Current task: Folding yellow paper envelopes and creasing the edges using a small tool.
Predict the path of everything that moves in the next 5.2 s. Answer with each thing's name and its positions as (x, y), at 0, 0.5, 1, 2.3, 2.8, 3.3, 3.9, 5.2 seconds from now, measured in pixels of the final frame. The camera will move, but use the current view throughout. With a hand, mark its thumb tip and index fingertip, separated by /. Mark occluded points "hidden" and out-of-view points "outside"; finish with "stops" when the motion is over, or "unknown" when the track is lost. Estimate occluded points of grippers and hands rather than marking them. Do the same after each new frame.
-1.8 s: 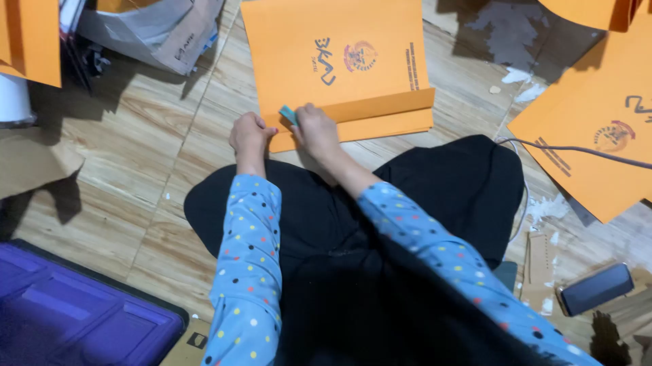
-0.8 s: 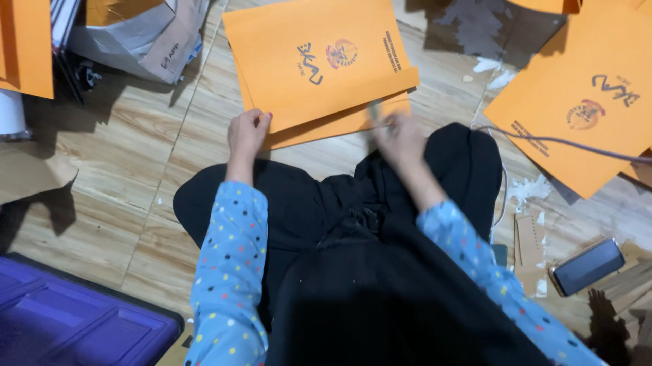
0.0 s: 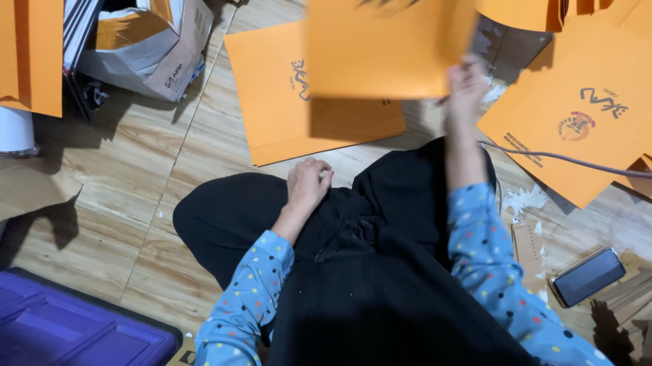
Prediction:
small teal creasing tool: (334, 165) (312, 190) (312, 190) (312, 190) (312, 190) (282, 125) (408, 103) (346, 183)
yellow printed paper envelope: (390, 30) (517, 18) (517, 18) (517, 18) (517, 18) (517, 18) (517, 18) hidden
yellow printed paper envelope: (290, 94) (290, 94) (307, 57) (298, 46) (305, 69) (299, 70) (307, 70) (462, 8)
left hand: (330, 172)/(330, 172) (311, 160)/(304, 134) (307, 151)/(304, 147) (259, 148)/(247, 139) (263, 147)/(250, 142) (260, 146)/(252, 145) (261, 142)/(250, 136) (318, 158)/(308, 130)
right hand: (452, 67)/(461, 59) (581, 31)/(561, 33) (340, 138)/(343, 130) (389, 115)/(393, 99) (318, 181)/(317, 169) (289, 138)/(290, 129) (406, 115)/(416, 109) (499, 24)/(502, 24)

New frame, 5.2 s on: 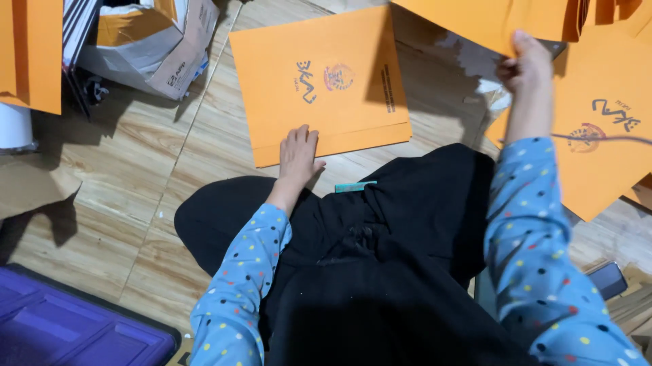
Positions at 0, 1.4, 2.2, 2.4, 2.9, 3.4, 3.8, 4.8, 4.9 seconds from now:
small teal creasing tool: (354, 187) (354, 187) (354, 187) (354, 187) (354, 187) (354, 187) (354, 187) (273, 136) (282, 134)
yellow printed paper envelope: (479, 15) (529, 23) stops
yellow printed paper envelope: (320, 84) (322, 83) (318, 79) (316, 76) stops
left hand: (324, 163)/(315, 134) (312, 144)/(307, 136) (307, 136)/(307, 141) (306, 133)/(306, 138) (311, 133)/(303, 125) (270, 143)/(255, 132) (265, 144)/(246, 139) (263, 144)/(253, 144) (262, 146)/(253, 146)
right hand: (515, 33)/(518, 32) (333, 131)/(330, 129) (329, 130)/(333, 131) (329, 126)/(335, 129) (332, 126)/(333, 119) (385, 109)/(389, 92) (396, 106)/(415, 76) (280, 146)/(280, 135) (287, 139)/(287, 134)

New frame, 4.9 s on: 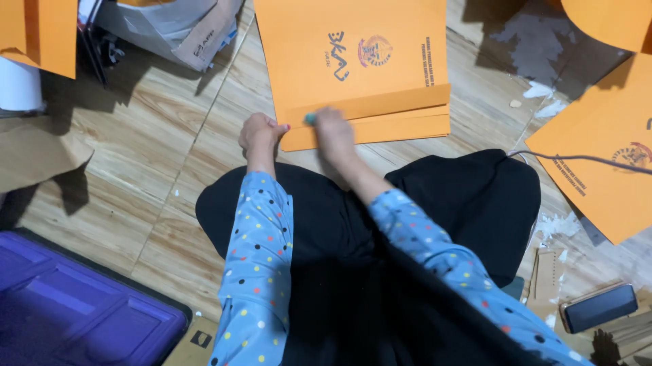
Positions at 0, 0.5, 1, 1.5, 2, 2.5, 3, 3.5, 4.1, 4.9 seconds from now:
small teal creasing tool: (311, 120) (475, 94) (417, 142) (358, 191) (358, 191) (358, 191) (358, 191) (358, 191) (345, 187) (428, 99)
yellow printed paper envelope: (357, 56) (358, 55) (330, 90) (457, 32) (620, 36) stops
yellow printed paper envelope: hidden hidden (425, 71) (425, 71) (356, 66) (362, 66) (359, 62) stops
left hand: (287, 129)/(277, 128) (298, 125)/(302, 105) (378, 135)/(373, 133) (381, 144)/(370, 106) (347, 143)/(342, 129) (346, 125)/(347, 123) (345, 125)/(341, 110) (295, 131)/(279, 113) (290, 130)/(279, 125) (289, 128)/(273, 111)
right hand: (316, 126)/(317, 121) (465, 98)/(480, 99) (349, 178)/(354, 188) (535, 48)/(540, 47) (563, 45)/(552, 44) (368, 136)/(371, 120) (368, 116)/(370, 114) (433, 119)/(447, 99) (356, 199)/(353, 184) (428, 112)/(437, 108)

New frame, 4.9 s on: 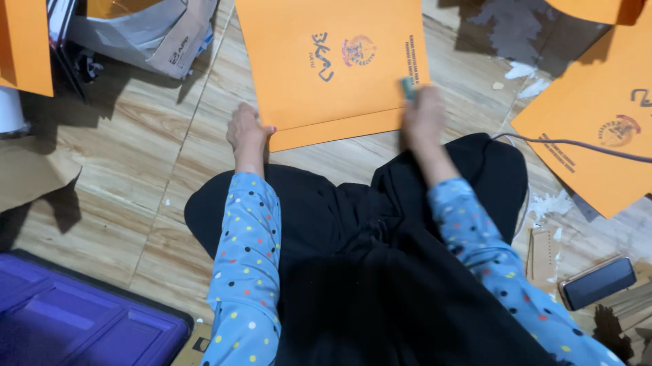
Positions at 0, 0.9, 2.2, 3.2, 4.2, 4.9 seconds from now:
small teal creasing tool: (409, 89) hidden (339, 177) stops
yellow printed paper envelope: (337, 56) (318, 86) hidden (585, 14) stops
yellow printed paper envelope: hidden (407, 64) (341, 63) (342, 69) (341, 57) (340, 58)
left hand: (273, 129)/(255, 114) (374, 131)/(363, 128) (338, 140)/(336, 123) (344, 143)/(336, 125) (326, 126)/(321, 116) (277, 136)/(259, 120)
right hand: (409, 102)/(417, 98) (375, 146)/(372, 135) (416, 119)/(419, 106) (376, 121)/(372, 113) (362, 116)/(364, 109) (419, 105)/(437, 96)

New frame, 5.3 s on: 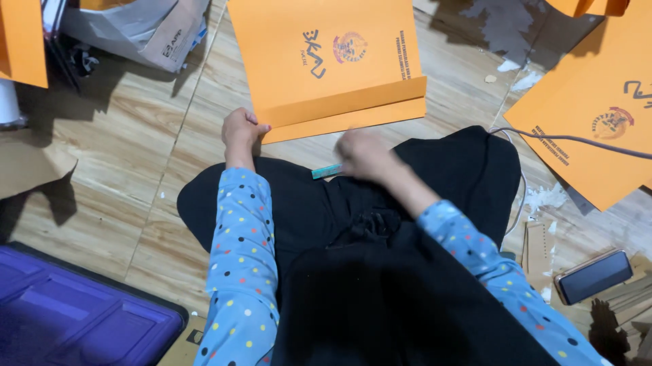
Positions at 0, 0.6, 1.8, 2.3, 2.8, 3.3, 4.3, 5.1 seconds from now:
small teal creasing tool: (328, 171) (274, 118) hidden (340, 171) stops
yellow printed paper envelope: (329, 55) (325, 53) (288, 85) (424, 3) (574, 3) stops
yellow printed paper envelope: hidden hidden (337, 73) (337, 73) (337, 73) (347, 66) (327, 42) (330, 47)
left hand: (269, 131)/(256, 125) (265, 131)/(253, 125) (349, 123)/(343, 126) (340, 131)/(324, 98) (325, 135)/(321, 114) (321, 120)/(323, 113) (304, 121)/(298, 107) (272, 127)/(257, 128)
right hand: (340, 169)/(346, 154) (282, 130)/(284, 118) (339, 149)/(340, 142) (464, 63)/(477, 50) (595, 26)/(591, 16) (344, 131)/(342, 109) (354, 107)/(352, 97) (419, 63)/(421, 71)

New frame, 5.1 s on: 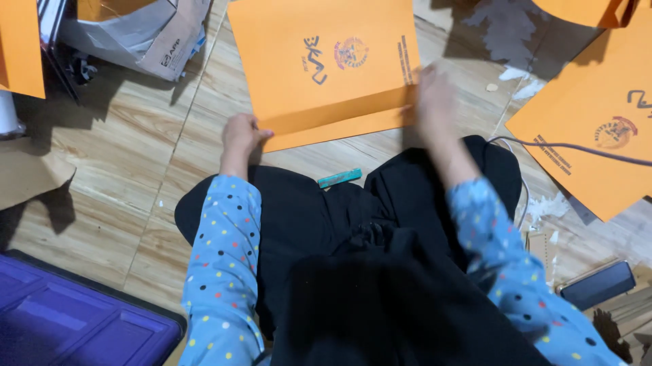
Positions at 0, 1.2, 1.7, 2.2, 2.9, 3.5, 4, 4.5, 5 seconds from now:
small teal creasing tool: (340, 179) (452, 79) (344, 188) (348, 180) stops
yellow printed paper envelope: (331, 59) (337, 62) (344, 63) (366, 45) (553, 1) (580, 19) stops
yellow printed paper envelope: hidden (383, 120) (383, 120) (383, 120) (383, 120) (332, 67) (329, 66) (329, 58) (330, 59)
left hand: (272, 134)/(257, 135) (283, 138)/(274, 141) (304, 133)/(303, 133) (334, 181)/(325, 187) (320, 153)/(316, 149) (314, 140)/(311, 135) (309, 124)/(312, 127) (309, 125)/(301, 105) (266, 131)/(250, 119)
right hand: (421, 72)/(422, 80) (448, 91)/(461, 86) (348, 166)/(356, 155) (385, 117)/(385, 113) (589, 48)/(601, 33) (348, 138)/(350, 127) (340, 122)/(344, 120) (348, 100)/(342, 99) (405, 106)/(419, 86)

